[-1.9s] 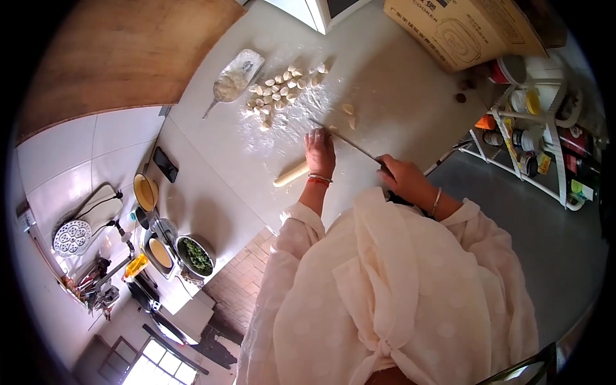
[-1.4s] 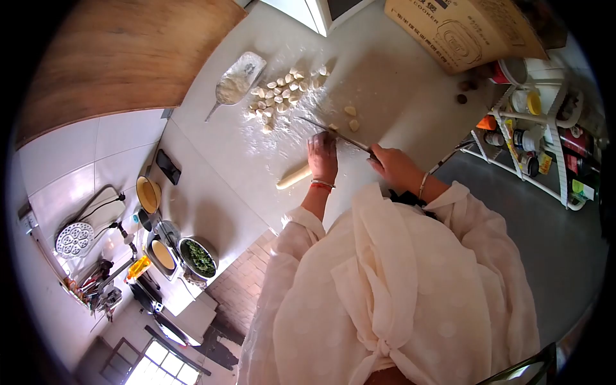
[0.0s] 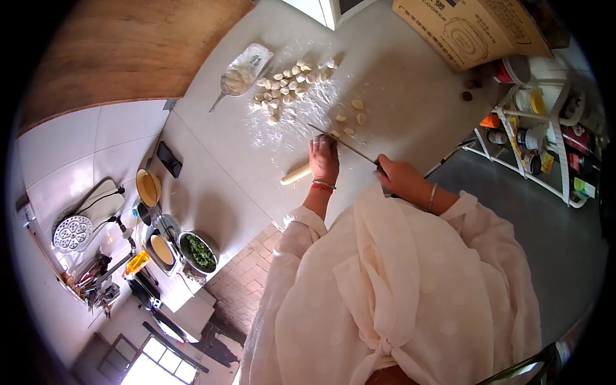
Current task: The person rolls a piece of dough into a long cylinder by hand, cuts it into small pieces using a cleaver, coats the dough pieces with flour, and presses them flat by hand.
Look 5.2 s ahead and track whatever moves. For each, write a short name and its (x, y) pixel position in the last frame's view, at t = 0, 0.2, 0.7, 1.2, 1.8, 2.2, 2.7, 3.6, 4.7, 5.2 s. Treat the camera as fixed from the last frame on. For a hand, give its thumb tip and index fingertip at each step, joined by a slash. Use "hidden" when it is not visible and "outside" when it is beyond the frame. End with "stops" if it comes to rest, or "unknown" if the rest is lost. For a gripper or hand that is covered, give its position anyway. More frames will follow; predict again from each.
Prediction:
cleaver: (351, 148) (339, 140) (359, 166) (357, 158) (341, 165) (336, 154) (344, 175) (321, 175) (325, 175) (312, 184)
long dough roll: (304, 170) (303, 173) (307, 183) (300, 184) (298, 182) (300, 187) (303, 187) hidden (306, 177) hidden
left hand: (333, 143)/(331, 138) (334, 147)/(332, 139) (339, 159)/(337, 157) (328, 161)/(326, 154) (323, 155)/(321, 149) (329, 167)/(325, 163) (331, 168)/(327, 163) (304, 170)/(301, 164) (310, 180)/(308, 175) (299, 181)/(297, 175)
right hand: (376, 175)/(382, 168) (366, 166)/(372, 157) (385, 192)/(390, 184) (380, 186)/(384, 178) (367, 191)/(374, 184) (361, 180)/(367, 171) (368, 199)/(375, 191) (347, 197)/(354, 189) (353, 196)/(358, 188) (342, 203)/(348, 195)

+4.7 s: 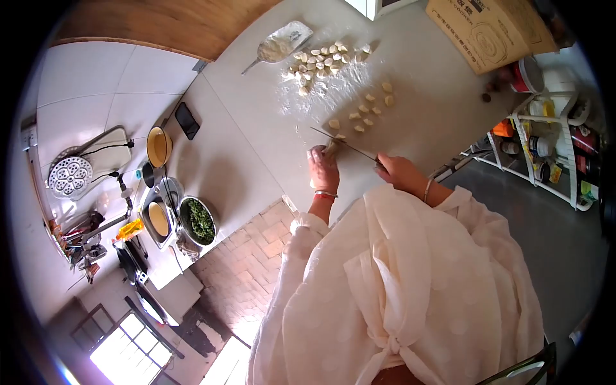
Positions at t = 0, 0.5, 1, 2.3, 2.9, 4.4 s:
cleaver: (350, 146) (336, 152) (335, 153) (351, 137) (340, 146) (343, 141)
long dough roll: (329, 149) hidden hidden (315, 148) hidden (321, 149)
left hand: (332, 153)/(331, 148) (321, 152)/(320, 146) (329, 161)/(325, 154) (316, 156)/(313, 148) (324, 148)/(319, 137) (322, 153)/(319, 147)
right hand: (375, 171)/(381, 163) (365, 175)/(371, 168) (363, 173)/(369, 164) (383, 155)/(385, 144) (371, 166)/(374, 158) (368, 164)/(373, 156)

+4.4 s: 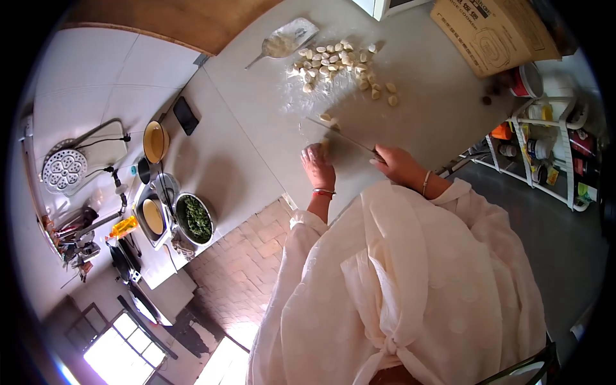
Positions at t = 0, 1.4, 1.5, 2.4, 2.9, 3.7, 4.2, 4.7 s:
cleaver: (348, 139) (335, 152) (333, 152) (324, 153) (341, 164) (332, 164) (319, 163) (323, 167)
left hand: (325, 150)/(322, 144) (328, 156)/(324, 150) (328, 158)/(324, 152) (319, 159)/(315, 153) (325, 163)/(318, 159) (308, 165)/(305, 161) (302, 165)/(299, 160) (313, 170)/(307, 167)
right hand: (373, 162)/(378, 154) (364, 171)/(369, 162) (363, 170)/(368, 161) (351, 169)/(354, 159) (371, 183)/(377, 173) (361, 180)/(368, 170) (345, 180)/(352, 170) (353, 184)/(358, 173)

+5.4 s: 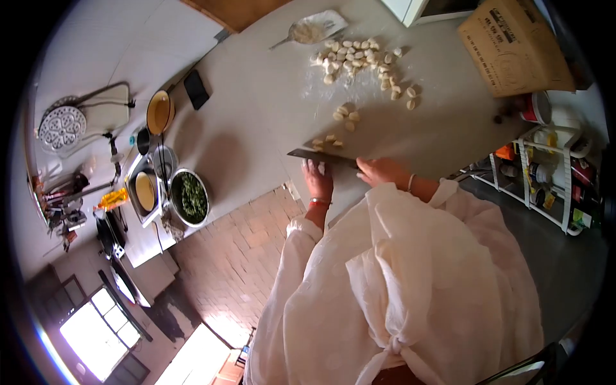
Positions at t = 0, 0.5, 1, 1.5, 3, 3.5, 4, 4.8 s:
cleaver: (329, 158) (451, 91) (455, 75) stops
pile of small dough pieces: (356, 59) (356, 59) (356, 59) (351, 61) (343, 71) (350, 67) stops
left hand: (323, 164)/(319, 158) (307, 99)/(308, 100) (324, 137)/(307, 115) (351, 82)/(344, 61) (327, 111)/(319, 94) (337, 97)/(317, 78) (347, 85)/(338, 62) (362, 83)/(337, 63)
right hand: (361, 177)/(365, 165) (458, 126)/(465, 114) (441, 112)/(449, 95) (366, 85)/(359, 69) (309, 30)/(308, 31) (374, 64)/(361, 60) (371, 66)/(364, 53) (364, 70)/(365, 58)

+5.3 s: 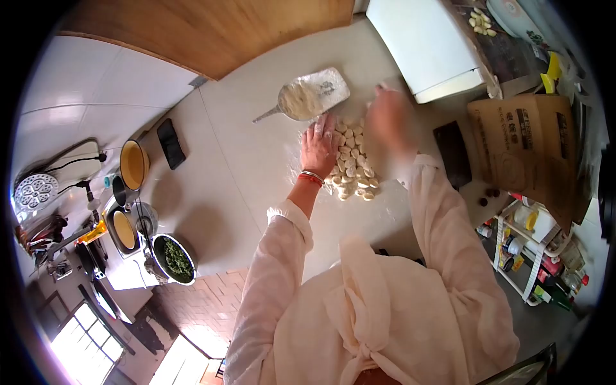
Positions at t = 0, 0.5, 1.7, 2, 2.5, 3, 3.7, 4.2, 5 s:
pile of small dough pieces: (348, 159) (342, 150) (340, 170) (342, 166) (345, 158) stops
left hand: (335, 137)/(331, 115) (347, 202)/(347, 177) (324, 147)/(317, 125) (314, 153)/(295, 137) (346, 211)/(350, 191) (351, 227)/(354, 217) (327, 212)/(315, 196) (353, 242)/(357, 236) (315, 230)/(317, 226)
right hand: (371, 107)/(373, 91) (362, 205)/(354, 185) (325, 134)/(316, 122) (352, 129)/(352, 117) (386, 182)/(384, 170) (400, 214)/(400, 209) (412, 181)/(416, 167) (360, 201)/(360, 190) (344, 248)/(337, 230)

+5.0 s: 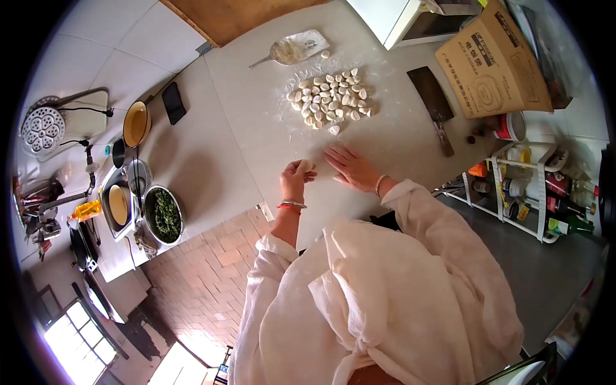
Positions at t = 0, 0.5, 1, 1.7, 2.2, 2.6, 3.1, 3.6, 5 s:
left hand: (305, 162)/(306, 161) (353, 137)/(351, 125) (344, 154)/(344, 136) (343, 145)/(338, 125) (346, 156)/(339, 133) (337, 144)/(327, 120) (332, 148)/(327, 125) (318, 138)/(315, 117) (304, 134)/(286, 126)
right hand: (335, 179)/(325, 157) (376, 112)/(381, 95) (387, 115)/(389, 109) (369, 100)/(376, 82) (356, 160)/(349, 133) (359, 136)/(358, 114) (365, 139)/(369, 116) (351, 136)/(350, 111) (401, 129)/(413, 115)

